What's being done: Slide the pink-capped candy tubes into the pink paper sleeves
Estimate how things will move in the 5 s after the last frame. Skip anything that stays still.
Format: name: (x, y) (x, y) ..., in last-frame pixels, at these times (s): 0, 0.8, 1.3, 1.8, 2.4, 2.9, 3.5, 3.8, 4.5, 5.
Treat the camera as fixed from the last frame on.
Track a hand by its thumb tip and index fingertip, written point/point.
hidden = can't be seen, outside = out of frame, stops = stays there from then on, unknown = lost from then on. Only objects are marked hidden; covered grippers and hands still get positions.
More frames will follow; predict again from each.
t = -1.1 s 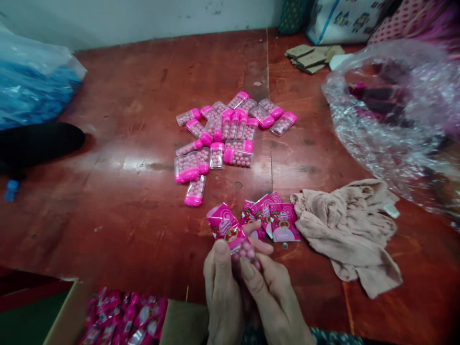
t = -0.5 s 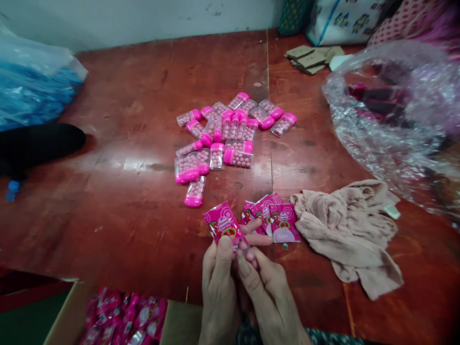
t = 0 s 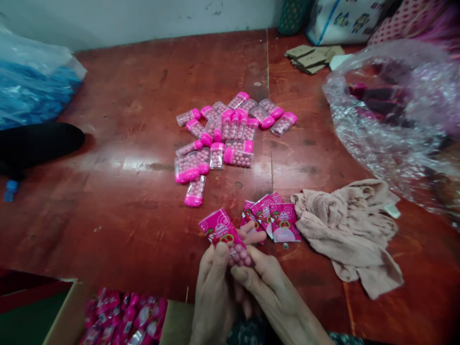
pink-capped candy tube: (236, 249) (207, 245) hidden hidden hidden hidden hidden hidden hidden hidden
pink printed sleeve: (221, 231) (195, 238) hidden hidden hidden hidden hidden hidden hidden hidden
pink-capped candy tube: (238, 158) (238, 158) (238, 158) (238, 158) (268, 165) stops
pink printed sleeve: hidden hidden hidden hidden hidden (275, 212) (280, 214) (279, 215) (291, 222) (284, 224)
pink-capped candy tube: (193, 166) (193, 166) (193, 166) (193, 166) (226, 161) stops
pink-capped candy tube: (183, 170) (183, 170) (183, 170) (183, 170) (217, 164) stops
pink-capped candy tube: (203, 161) (203, 161) (203, 161) (203, 161) (235, 157) stops
pink-capped candy tube: (195, 190) (195, 190) (195, 190) (195, 190) (235, 188) stops
pink-capped candy tube: (239, 146) (239, 146) (239, 146) (239, 146) (268, 144) stops
crumpled beige cloth: (349, 230) (349, 230) (349, 230) (349, 230) (349, 230) (349, 230) (349, 230) (370, 218) (355, 228) (355, 228)
left hand: (229, 241)/(253, 240) (218, 249)/(216, 243) unknown

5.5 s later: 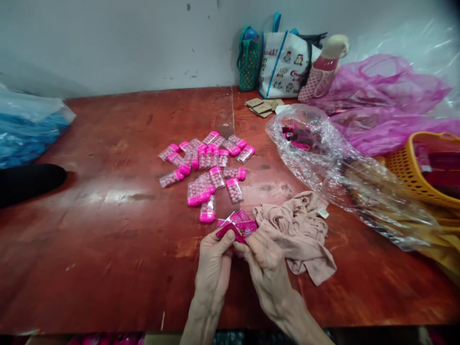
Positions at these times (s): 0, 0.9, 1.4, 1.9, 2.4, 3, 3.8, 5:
pink-capped candy tube: (234, 191) (234, 191) (234, 191) (234, 191) (241, 198) (229, 238) (226, 250) (223, 245)
pink printed sleeve: (231, 234) (232, 244) (224, 253) (214, 244) (186, 235) (194, 233) (197, 229) (205, 220)
left hand: (237, 231)/(235, 231) (228, 239)/(219, 230) (219, 241)/(220, 246) (204, 236)/(204, 237) (171, 230)/(173, 229) (186, 228)/(188, 228) (208, 223)/(209, 216) (212, 234)/(222, 227)
right hand: (243, 240)/(234, 248) (243, 242)/(243, 261) (243, 243)/(235, 256) (247, 232)/(243, 242) (231, 204)/(234, 200) (221, 248)/(222, 238) (220, 259)/(219, 242) (219, 255)/(218, 243)

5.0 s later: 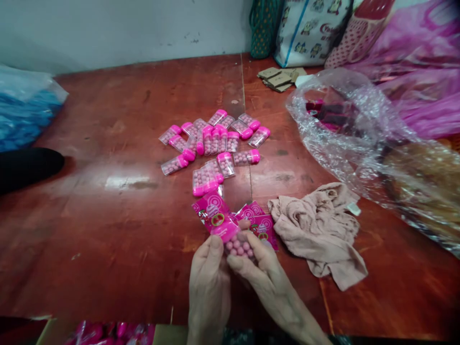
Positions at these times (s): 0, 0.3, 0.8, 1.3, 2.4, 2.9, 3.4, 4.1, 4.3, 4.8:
pink-capped candy tube: (235, 242) (232, 242) (228, 245) (220, 241) (239, 249) (245, 255) (240, 246) (251, 253) (250, 256) (248, 250)
pink printed sleeve: (214, 215) (209, 214) (207, 217) (210, 213) (255, 223) (261, 230) (258, 220) (253, 218) (253, 219) (245, 217)
left hand: (222, 232)/(234, 224) (221, 232)/(232, 229) (216, 231)/(233, 224) (225, 240)/(232, 233) (253, 257)/(235, 228) (256, 262)/(237, 228) (249, 250)/(234, 223) (239, 241)/(243, 240) (238, 244)/(245, 241) (231, 239)/(237, 249)
right hand: (231, 256)/(229, 241) (236, 254)/(227, 250) (232, 254)/(223, 252) (248, 243)/(241, 240) (233, 242)/(235, 248) (241, 234)/(244, 249) (251, 234)/(248, 256) (250, 228)/(251, 250) (251, 228)/(250, 253) (252, 247)/(241, 254)

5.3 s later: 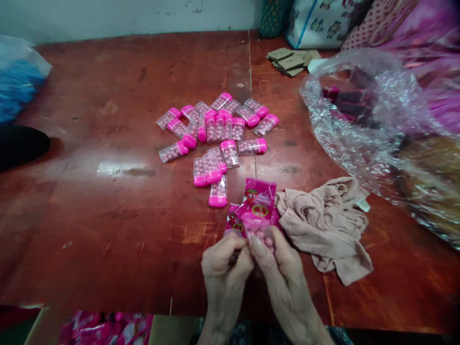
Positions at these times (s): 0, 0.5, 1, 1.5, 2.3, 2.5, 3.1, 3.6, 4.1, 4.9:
pink-capped candy tube: (259, 235) (244, 243) (232, 241) (246, 241) (248, 238) (253, 239) (264, 249) (255, 238) (253, 234) (249, 237)
pink printed sleeve: (258, 203) (230, 218) (214, 217) (231, 215) (272, 213) (279, 213) (295, 230) (273, 217) (267, 214) (241, 213)
left hand: (246, 244)/(253, 256) (231, 217)/(236, 219) (213, 212)/(231, 216) (236, 226)/(247, 225) (254, 242)/(257, 230) (263, 248)/(261, 234) (271, 256)/(270, 249) (263, 241)/(259, 239) (260, 237)/(247, 216) (236, 221)/(244, 220)
right hand: (258, 239)/(254, 253) (242, 257)/(240, 250) (234, 248)/(231, 243) (243, 248)/(237, 243) (260, 227)/(260, 224) (265, 220)/(263, 227) (265, 228)/(265, 230) (255, 239)/(251, 238) (256, 232)/(251, 228) (247, 250)/(254, 219)

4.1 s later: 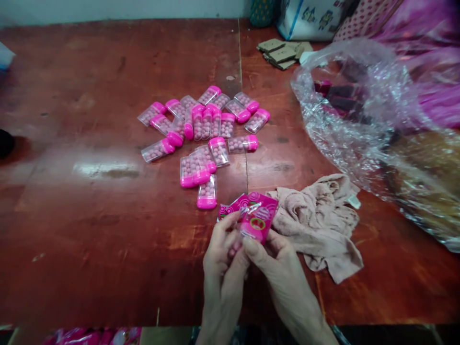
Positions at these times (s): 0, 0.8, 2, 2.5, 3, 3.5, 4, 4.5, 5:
pink-capped candy tube: (243, 239) (238, 243) (226, 271) (224, 272) hidden hidden hidden hidden hidden
pink printed sleeve: (257, 217) (230, 217) (210, 249) (210, 254) hidden hidden hidden hidden hidden
pink printed sleeve: hidden hidden hidden hidden (260, 225) (257, 220) (261, 227) (268, 227) (246, 241)
left hand: (250, 242)/(237, 218) (224, 226)/(233, 223) (220, 265)/(244, 256) (219, 269)/(238, 257) (161, 321)/(166, 290) (238, 241)/(246, 222) (251, 237)/(254, 216) (247, 231)/(253, 211) (247, 244)/(246, 234)
right hand: (245, 237)/(241, 232) (236, 257)/(243, 223) (220, 297)/(236, 293) (210, 302)/(235, 301) (306, 225)/(303, 229) (260, 234)/(258, 236) (291, 238)/(281, 237) (284, 248)/(277, 247) (260, 256)/(260, 246)

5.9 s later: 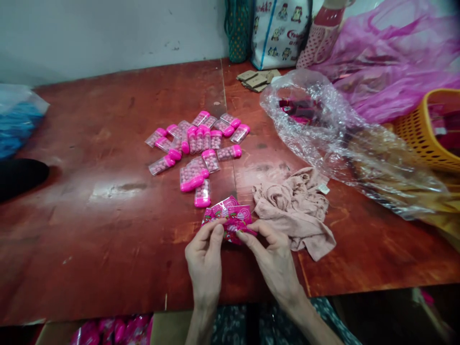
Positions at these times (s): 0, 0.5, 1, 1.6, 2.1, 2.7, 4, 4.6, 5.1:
pink printed sleeve: (236, 231) (229, 241) (224, 244) (223, 240) (219, 244) (173, 250) (165, 237) (179, 231) (184, 225)
pink-capped candy tube: (194, 174) (194, 174) (194, 174) (194, 174) (194, 174) (194, 174) (201, 235) (205, 244) (210, 241)
pink-capped candy tube: (202, 194) (202, 194) (202, 194) (202, 194) (202, 194) (198, 199) (194, 204) stops
left hand: (223, 228)/(224, 221) (216, 229)/(218, 239) (208, 247)/(202, 242) (214, 246)/(205, 237) (207, 246)/(197, 239) (163, 247)/(166, 240) (163, 238)/(165, 222) (181, 232)/(173, 214) (191, 229)/(203, 219)
right hand: (241, 232)/(239, 235) (236, 237)/(235, 240) (236, 233)/(230, 239) (236, 234)/(229, 239) (228, 236)/(225, 241) (198, 193)/(194, 191) (197, 236)/(199, 250) (204, 247)/(195, 236) (206, 243)/(203, 239)

